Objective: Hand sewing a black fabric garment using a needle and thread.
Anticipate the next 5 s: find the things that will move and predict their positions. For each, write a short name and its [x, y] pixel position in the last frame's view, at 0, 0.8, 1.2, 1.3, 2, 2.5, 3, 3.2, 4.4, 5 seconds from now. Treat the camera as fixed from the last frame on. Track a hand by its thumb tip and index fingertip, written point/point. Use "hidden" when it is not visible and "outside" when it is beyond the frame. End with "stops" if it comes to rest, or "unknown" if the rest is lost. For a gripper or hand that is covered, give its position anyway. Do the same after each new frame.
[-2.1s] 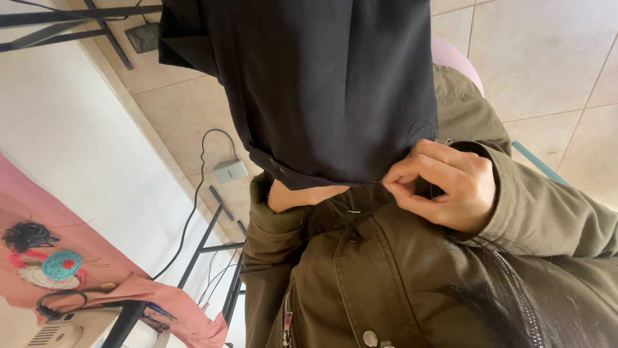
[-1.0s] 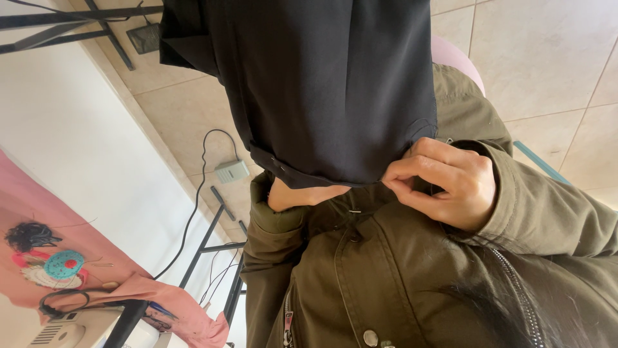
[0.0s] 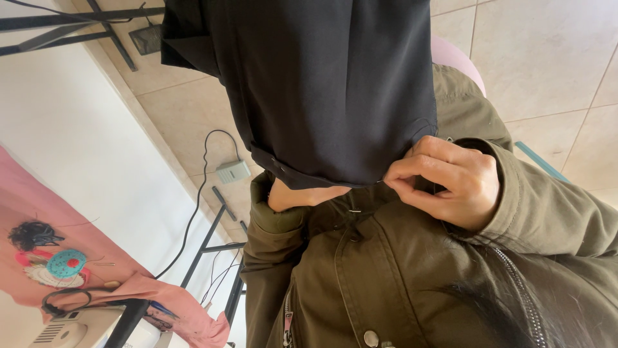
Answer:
left hand: [353, 179]/[358, 160] [354, 178]/[359, 161] [354, 175]/[359, 161] [356, 176]/[359, 161] [359, 182]/[360, 161] [362, 185]/[357, 150] [354, 178]/[353, 145] [350, 176]/[351, 143] [348, 179]/[351, 148] [346, 178]/[350, 154]

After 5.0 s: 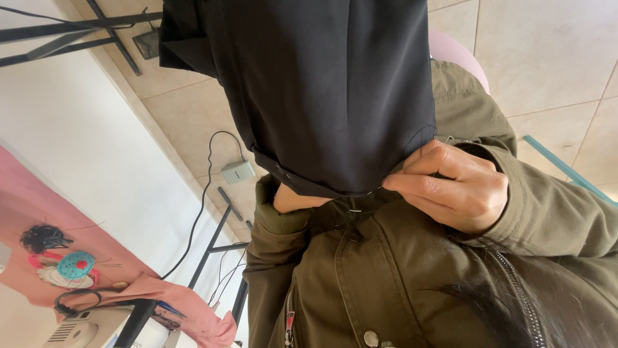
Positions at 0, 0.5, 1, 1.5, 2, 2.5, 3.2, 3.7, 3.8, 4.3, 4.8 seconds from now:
left hand: [347, 178]/[350, 154] [346, 177]/[350, 154] [347, 178]/[351, 154] [351, 181]/[352, 151] [359, 188]/[358, 148] [368, 200]/[365, 148] [359, 182]/[355, 136] stops

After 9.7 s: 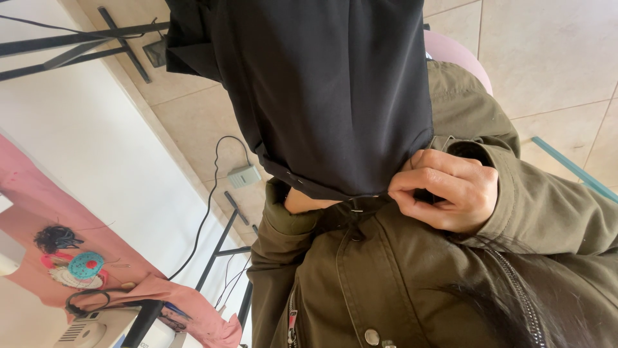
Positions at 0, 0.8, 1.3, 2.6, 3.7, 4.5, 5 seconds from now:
left hand: [354, 185]/[356, 158] [354, 181]/[358, 157] [356, 179]/[358, 148] [359, 179]/[360, 145] [356, 169]/[356, 137] [361, 181]/[361, 148] [358, 180]/[360, 151]

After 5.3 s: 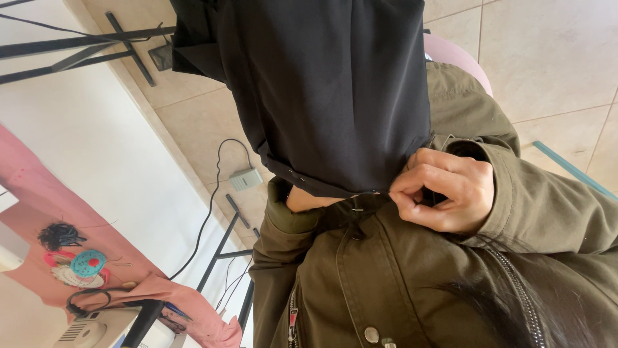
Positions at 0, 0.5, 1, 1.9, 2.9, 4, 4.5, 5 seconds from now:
black fabric garment: [329, 97] [327, 97] [289, 97] [251, 97] [265, 90] [282, 90] [292, 96] [298, 91]
sewing needle with black thread: [381, 193] [378, 196] [347, 199] [326, 191] hidden hidden hidden hidden
left hand: [359, 182]/[362, 151] [365, 190]/[360, 146] [347, 190]/[319, 133] [325, 185]/[301, 140] [335, 185]/[312, 131] [327, 173]/[299, 129] [334, 183]/[294, 131] [334, 173]/[317, 142]
right hand: [396, 192]/[398, 188] [392, 192]/[394, 187] [360, 197]/[357, 187] [337, 196]/[338, 193] [333, 200]/[340, 177] unknown

